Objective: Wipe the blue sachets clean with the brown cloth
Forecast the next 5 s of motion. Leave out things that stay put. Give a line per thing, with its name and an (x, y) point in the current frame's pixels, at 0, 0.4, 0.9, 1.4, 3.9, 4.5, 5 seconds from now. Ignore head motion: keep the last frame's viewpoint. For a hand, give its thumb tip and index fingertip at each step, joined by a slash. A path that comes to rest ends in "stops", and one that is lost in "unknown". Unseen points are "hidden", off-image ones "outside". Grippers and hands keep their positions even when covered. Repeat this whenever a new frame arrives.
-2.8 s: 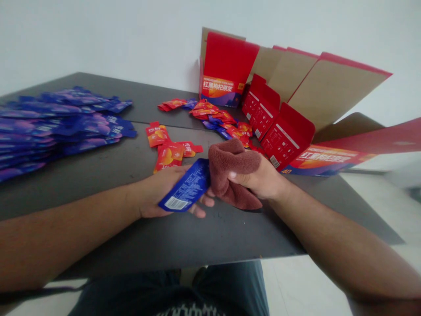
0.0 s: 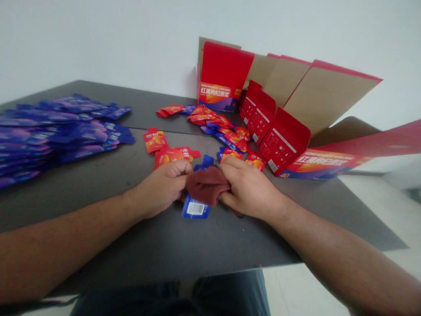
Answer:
brown cloth: (207, 185) (211, 175) (206, 190) (210, 176) (204, 199) (202, 203) (198, 220)
blue sachet: (198, 202) (200, 197) (196, 206) (198, 197) hidden (198, 178) (197, 184)
right hand: (220, 186)/(218, 183) (222, 182)/(220, 178) (220, 189)/(218, 187) (221, 183)/(220, 179) (216, 199)/(213, 195) (213, 203)/(209, 198) (210, 210)/(206, 204)

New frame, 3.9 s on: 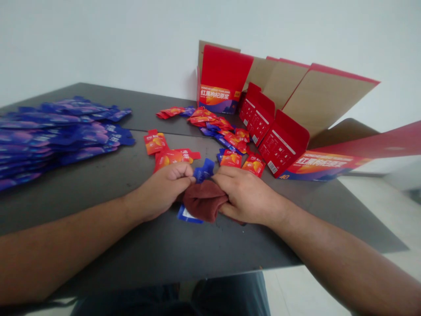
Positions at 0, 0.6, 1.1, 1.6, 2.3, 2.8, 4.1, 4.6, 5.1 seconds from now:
brown cloth: (205, 200) (203, 205) (198, 221) (199, 215) (202, 203) (215, 172) (216, 172) (217, 169) (214, 174)
blue sachet: hidden (199, 179) (197, 185) (198, 181) (200, 177) (199, 195) (198, 198) (198, 195) (198, 199)
right hand: (216, 201)/(213, 196) (214, 205)/(209, 199) (210, 212)/(206, 206) (208, 212)/(204, 205) (217, 197)/(213, 192) (224, 183)/(220, 176) (223, 180)/(217, 171) stops

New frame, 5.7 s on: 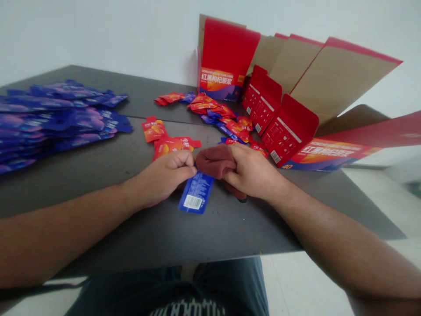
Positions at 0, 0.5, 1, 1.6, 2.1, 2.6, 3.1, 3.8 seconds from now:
brown cloth: (215, 162) (212, 168) (201, 206) (205, 183) (203, 206) (207, 181) (214, 166) (214, 167)
blue sachet: (198, 187) (196, 192) (199, 173) (198, 164) (197, 172) (193, 172) (196, 187) (195, 190)
left hand: (198, 171)/(189, 175) (198, 173)/(190, 175) (198, 170)/(188, 169) (196, 169)/(188, 168) (196, 165)/(184, 165) (196, 165)/(185, 165) (198, 171)/(189, 172) (199, 172)/(190, 174)
right hand: (224, 171)/(220, 164) (224, 173)/(219, 164) (215, 196)/(211, 191) (216, 188)/(213, 183) (217, 194)/(214, 191) (217, 185)/(215, 179) (223, 174)/(220, 168) (223, 172)/(219, 165)

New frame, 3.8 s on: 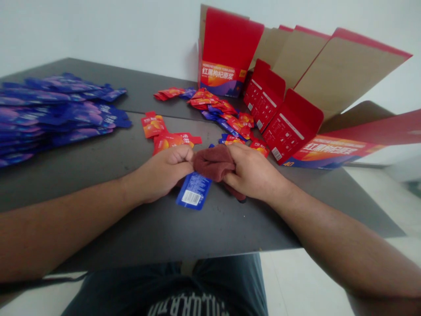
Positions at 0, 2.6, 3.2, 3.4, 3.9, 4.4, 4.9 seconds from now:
brown cloth: (214, 163) (206, 181) (216, 161) (214, 162) (204, 187) (201, 192) (220, 159)
blue sachet: (195, 186) (195, 173) (196, 186) (196, 185) (199, 164) (200, 165) (197, 184)
right hand: (224, 168)/(220, 161) (220, 179)/(217, 173) (225, 166)/(219, 157) (222, 172)/(218, 164) (217, 188)/(213, 183) (216, 187)/(212, 181) (227, 167)/(221, 158)

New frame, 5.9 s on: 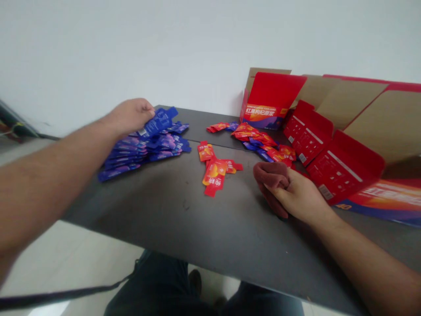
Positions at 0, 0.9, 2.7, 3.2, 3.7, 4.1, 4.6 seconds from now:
brown cloth: (271, 183) (269, 184) (267, 187) (282, 178) (300, 169) (316, 160) (315, 156)
blue sachet: (157, 122) hidden (185, 170) (176, 152) (175, 151) (170, 153) (170, 153)
left hand: (154, 117)/(154, 119) (150, 132)/(143, 133) (178, 173)/(187, 171) (170, 158)/(172, 152) (173, 161)/(173, 158) (238, 172)/(238, 171) (276, 178)/(270, 172)
right hand: (269, 182)/(264, 177) (266, 185)/(259, 173) (261, 186)/(254, 174) unknown

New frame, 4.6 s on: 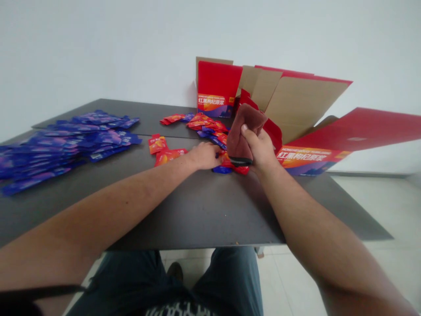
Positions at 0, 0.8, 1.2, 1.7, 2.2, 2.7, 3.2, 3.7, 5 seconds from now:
brown cloth: (242, 133) (237, 138) (234, 142) (227, 150) (212, 171) (208, 172) (200, 159) (207, 162) (204, 164)
blue sachet: (222, 168) (208, 173) (207, 169) (197, 173) (191, 170) (189, 173) (191, 173) (191, 174) (189, 177)
left hand: (224, 159)/(221, 155) (210, 181)/(213, 165) (208, 174)/(205, 160) (197, 165)/(194, 170) (195, 164)/(190, 168) (194, 161)/(187, 171) (199, 162)/(198, 165) (196, 165)/(190, 168) (195, 167)/(190, 169)
right hand: (240, 124)/(239, 124) (233, 130)/(232, 129) (229, 135)/(229, 133) (218, 145)/(220, 141) (202, 171)/(203, 169) (206, 174)/(196, 163) (211, 163)/(208, 160) (213, 167)/(211, 166) (211, 170)/(209, 168)

